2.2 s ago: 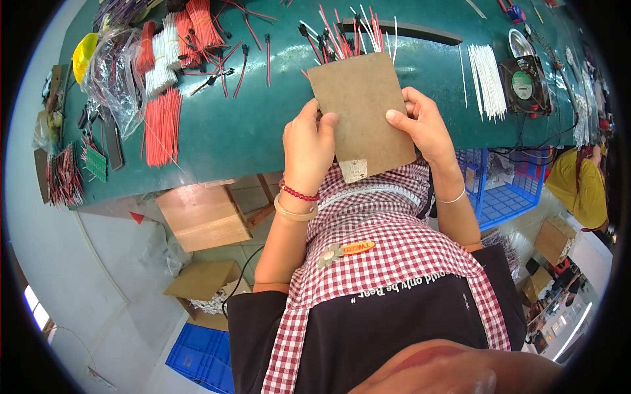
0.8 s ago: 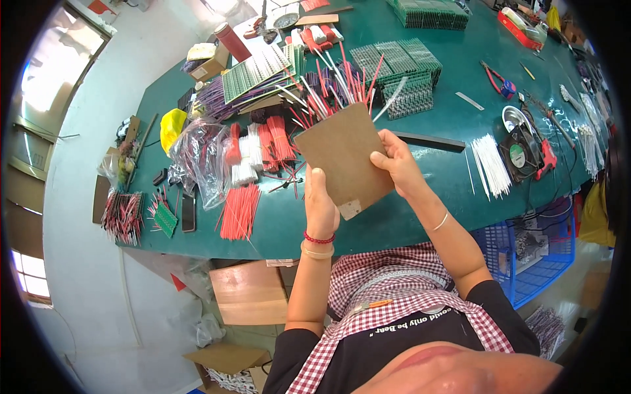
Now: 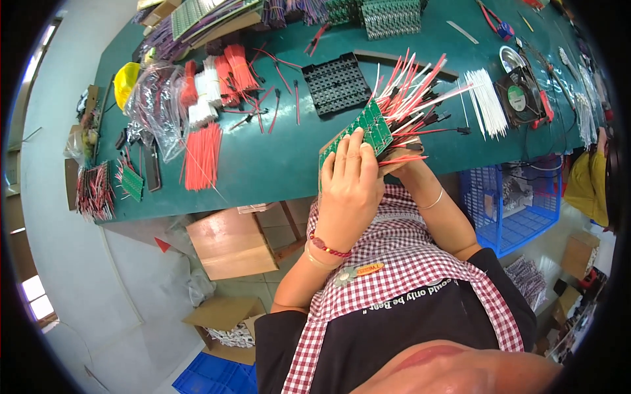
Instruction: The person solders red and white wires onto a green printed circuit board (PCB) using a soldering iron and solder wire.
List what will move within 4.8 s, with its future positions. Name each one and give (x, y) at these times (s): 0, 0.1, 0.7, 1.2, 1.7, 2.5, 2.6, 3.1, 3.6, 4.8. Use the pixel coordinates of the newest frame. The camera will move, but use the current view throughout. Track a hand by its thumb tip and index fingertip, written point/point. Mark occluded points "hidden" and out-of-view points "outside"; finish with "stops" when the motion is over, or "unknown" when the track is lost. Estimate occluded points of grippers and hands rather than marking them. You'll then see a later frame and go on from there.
brown cardboard sheet: (357, 160) (361, 163) (364, 169) (364, 168) (365, 171) (365, 171) (365, 171) (365, 171) (365, 171) (366, 162)
green circuit board with red and white wires: (357, 141) (365, 147) (375, 161) (375, 161) (378, 161) (380, 167) (380, 168) (379, 166) (380, 166) (374, 156)
long dark metal bar: (406, 62) (406, 62) (406, 62) (415, 61) (432, 104) (433, 113) (434, 115) (434, 113) (434, 106) (434, 106)
grey and red soldering iron: (555, 79) (555, 79) hidden hidden hidden hidden hidden hidden hidden (410, 124)
left hand: (372, 172)/(365, 144) (381, 174)/(376, 149) (393, 178)/(394, 164) (397, 179)/(395, 164) (398, 179)/(399, 168) (400, 185)/(402, 177) (400, 185)/(402, 177) (398, 184)/(400, 173) (402, 198)/(399, 170) (390, 177)/(385, 154)
right hand: (378, 128)/(367, 124) (389, 134)/(377, 130) (459, 128)/(453, 134) (406, 59)/(406, 51) (442, 104)/(428, 95) (439, 123)/(420, 111) (437, 123)/(421, 112) (433, 123)/(421, 112) (571, 134)/(568, 126) (402, 157)/(396, 140)

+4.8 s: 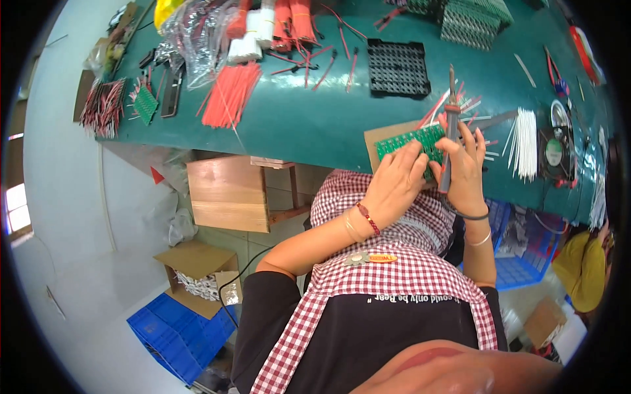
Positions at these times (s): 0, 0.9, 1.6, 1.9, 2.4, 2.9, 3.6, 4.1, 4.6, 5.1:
grey and red soldering iron: (451, 133) (450, 132) (454, 136) (432, 154) (459, 169) (431, 188) (431, 193) (433, 190) (441, 187) (439, 191)
thin silver solder wire: hidden (234, 134) (307, 116) (327, 128) (280, 122) (296, 119) (303, 120) (304, 117) (312, 114) (319, 116)
left hand: (419, 177)/(424, 152) outside (359, 167)/(359, 168) (379, 187)/(380, 184) (338, 166)/(337, 167) (352, 161)/(350, 160) (357, 160)/(356, 161) (358, 156)/(357, 158) (368, 156)/(366, 156) (374, 158)/(371, 159)
right hand: (437, 162)/(440, 143) (437, 158)/(436, 137) (436, 160)/(441, 141) (413, 179)/(423, 170) (442, 198)/(451, 180) (429, 197)/(432, 175) (427, 200)/(432, 178) (430, 194)/(434, 174) (440, 190)/(443, 172) (437, 197)/(439, 176)

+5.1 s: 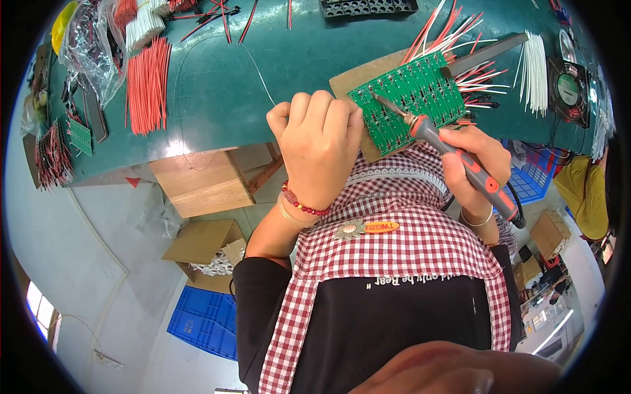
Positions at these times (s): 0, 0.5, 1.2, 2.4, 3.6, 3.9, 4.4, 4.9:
grey and red soldering iron: (446, 148) (454, 140) (464, 138) (473, 139) (481, 140) (475, 140) (481, 151) (477, 117)
thin silver solder wire: (259, 75) (265, 64) (274, 60) (269, 65) (280, 62) (281, 59) (285, 59) (290, 75)
left hand: (349, 109)/(345, 113) (358, 95)/(353, 102) (376, 93)/(370, 96) (374, 101)/(368, 102) (389, 98)/(383, 98) (391, 95)/(383, 95) (391, 97)/(390, 96) (421, 141)/(422, 141)
right hand: (443, 154)/(445, 129) (449, 144)/(453, 121) (461, 143)/(465, 121) (470, 147)/(474, 123) (477, 147)/(481, 125) (473, 147)/(478, 123) (478, 159)/(483, 134) (452, 144)/(470, 131)

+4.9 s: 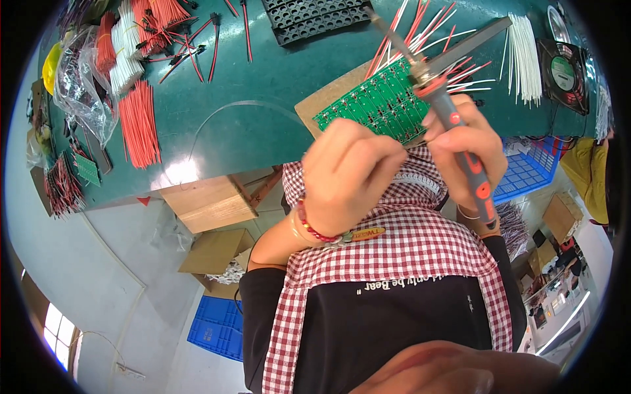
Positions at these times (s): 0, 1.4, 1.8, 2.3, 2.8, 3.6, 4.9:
grey and red soldering iron: (447, 113) (470, 133) (465, 131) (498, 120) (476, 40) (466, 30) (468, 27)
thin silver solder wire: (251, 102) (238, 109) (243, 108) (244, 113) (247, 114) (246, 120) (253, 111)
left hand: (391, 145)/(386, 148) (352, 103)/(345, 112) (358, 98)/(353, 107) (364, 97)/(359, 105) (366, 95)/(361, 102) (373, 95)/(366, 106) (385, 84)/(378, 93)
right hand: (423, 144)/(436, 131) (468, 145)/(463, 121) (464, 139)/(459, 118) (506, 137)/(508, 111) (489, 34)/(476, 34) (499, 33)/(478, 26) (498, 31)/(483, 27)

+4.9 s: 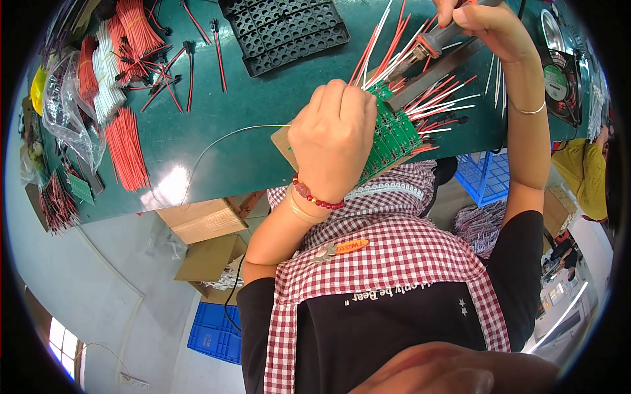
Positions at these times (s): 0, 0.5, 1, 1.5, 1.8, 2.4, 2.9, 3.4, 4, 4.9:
grey and red soldering iron: (449, 32) (453, 32) (451, 35) (526, 141) (480, 147) (457, 166) (445, 174) (470, 160) (470, 159) (459, 161)
thin silver solder wire: (232, 134) (231, 138) (232, 135) (243, 166) (253, 160) (250, 161) (255, 160) stops
left hand: (362, 97)/(355, 108) (364, 102)/(355, 112) (369, 104)/(360, 110) (367, 140)/(357, 141) (376, 122)/(364, 131) (378, 122)/(366, 129) (381, 118)/(370, 125) (372, 117)/(373, 120) (383, 120)/(378, 123) (367, 119)/(362, 121)
right hand: (481, 35)/(465, 30) (505, 41)/(489, 37) (490, 38)/(467, 34) (543, 158)/(534, 129) (485, 153)/(486, 134) (456, 173)/(463, 158) (440, 178)/(449, 164) (472, 169)/(475, 152) (472, 168)/(474, 152) (458, 168)/(462, 152)

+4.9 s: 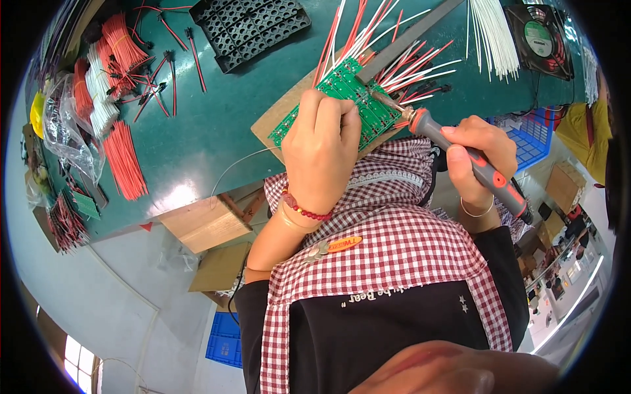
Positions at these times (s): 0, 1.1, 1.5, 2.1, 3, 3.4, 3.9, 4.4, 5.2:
grey and red soldering iron: (447, 142) (450, 146) (467, 144) (458, 145) (431, 151) (422, 164) (441, 149) (442, 151) (423, 157)
thin silver solder wire: (242, 160) (243, 162) (246, 166) (260, 163) (348, 111) (355, 106) (358, 108) (352, 107) (344, 106)
left hand: (348, 110)/(342, 112) (363, 111)/(356, 115) (357, 115)/(355, 115) (360, 121)/(350, 126) (337, 121)/(332, 122) (342, 116)/(338, 117) (344, 120)/(338, 122) (351, 117)/(347, 119) (333, 120)/(327, 118)
right hand: (448, 149)/(448, 131) (453, 153)/(454, 137) (472, 156)/(473, 139) (463, 153)/(463, 137) (434, 159)/(436, 142) (420, 169)/(423, 156) (443, 159)/(443, 141) (445, 161)/(444, 143) (421, 166)/(422, 150)

